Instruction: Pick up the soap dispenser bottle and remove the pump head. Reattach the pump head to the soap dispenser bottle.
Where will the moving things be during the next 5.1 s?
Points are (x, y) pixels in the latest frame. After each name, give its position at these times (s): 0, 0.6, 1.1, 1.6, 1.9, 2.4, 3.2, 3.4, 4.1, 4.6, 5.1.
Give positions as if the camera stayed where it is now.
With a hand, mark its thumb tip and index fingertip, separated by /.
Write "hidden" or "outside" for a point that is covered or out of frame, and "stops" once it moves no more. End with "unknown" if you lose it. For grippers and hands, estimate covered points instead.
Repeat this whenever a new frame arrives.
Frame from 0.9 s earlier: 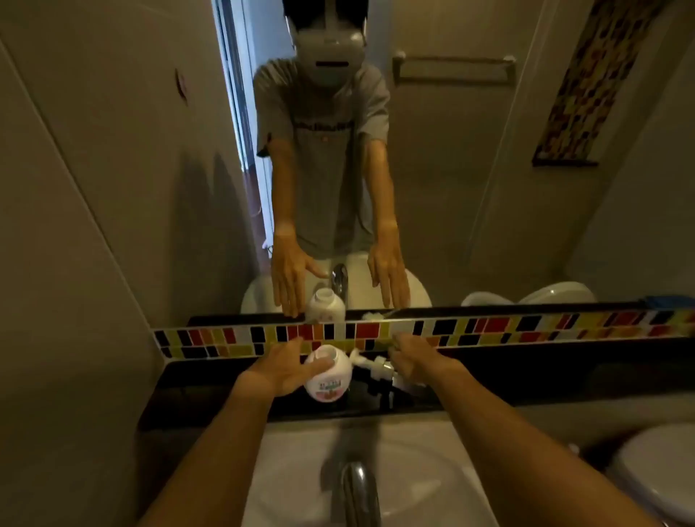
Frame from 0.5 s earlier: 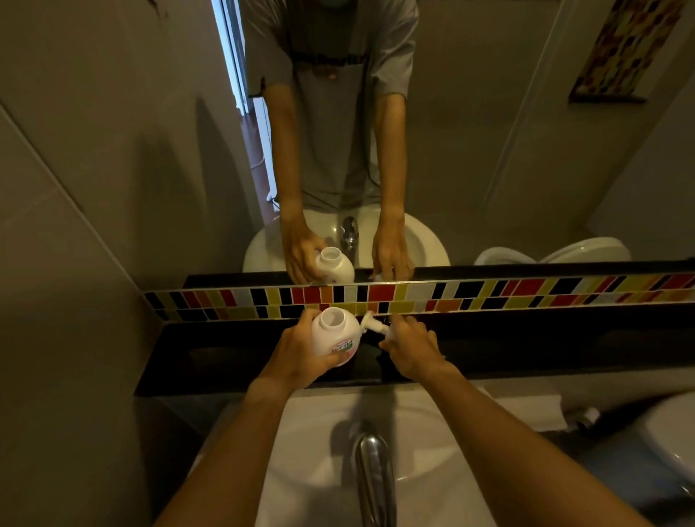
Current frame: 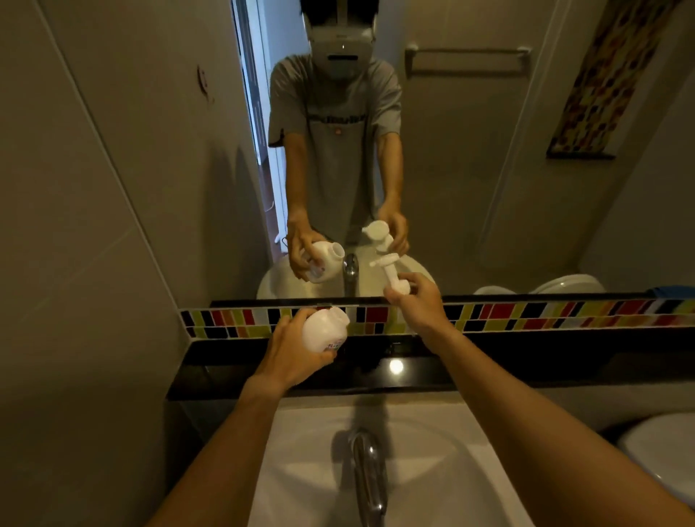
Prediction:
white soap dispenser bottle with pink label: (325, 330) (345, 317) (357, 319) (355, 325) (355, 316) (358, 315) (362, 317) (357, 311) (357, 316) (363, 306) (361, 313)
white pump head: (394, 275) (414, 258) (406, 257) (394, 271) (389, 259) (390, 256) (394, 248) (389, 245) (389, 256) (385, 241) (386, 244)
left hand: (336, 355)/(320, 312) (359, 340)/(337, 286) (375, 330)/(357, 284) (389, 333)/(362, 287) (380, 317)/(353, 274) (384, 316)/(363, 284) (385, 315)/(371, 286) (387, 308)/(362, 276) (390, 318)/(363, 281) (394, 300)/(362, 271) (386, 306)/(363, 275)
right hand: (386, 290)/(393, 278) (402, 265)/(389, 263) (389, 272)/(376, 270) (360, 276)/(372, 288) (387, 285)/(373, 268) (385, 272)/(375, 261) (379, 258)/(368, 254) (367, 255)/(364, 254) (360, 259)/(367, 269) (366, 246)/(372, 257) (376, 251)/(364, 255)

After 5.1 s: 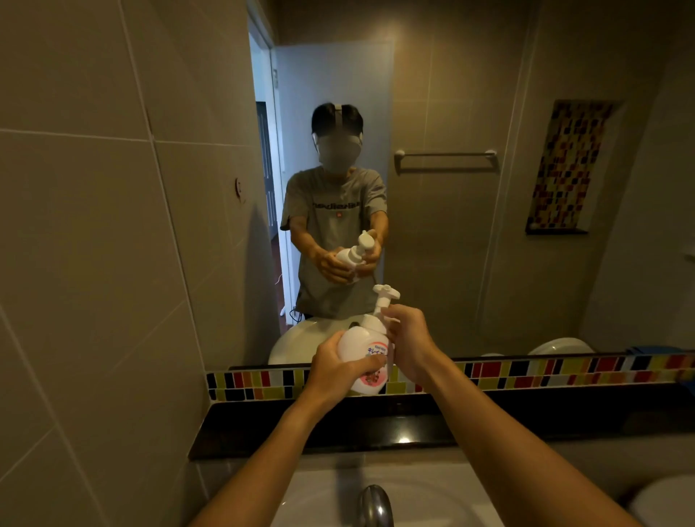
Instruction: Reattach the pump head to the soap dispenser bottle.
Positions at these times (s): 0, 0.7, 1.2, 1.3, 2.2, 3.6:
white soap dispenser bottle with pink label: (365, 359) (362, 357) (362, 360) (365, 360) (368, 356) (378, 365)
left hand: (383, 353)/(365, 331) (384, 349)/(362, 327) (381, 353)/(367, 334) (379, 352)/(371, 336) (381, 344)/(369, 336) (374, 340)/(375, 333)
right hand: (374, 312)/(365, 316) (358, 316)/(362, 318) (365, 318)/(363, 324) (371, 322)/(363, 321) (362, 301)/(357, 310) (393, 275)/(365, 292)

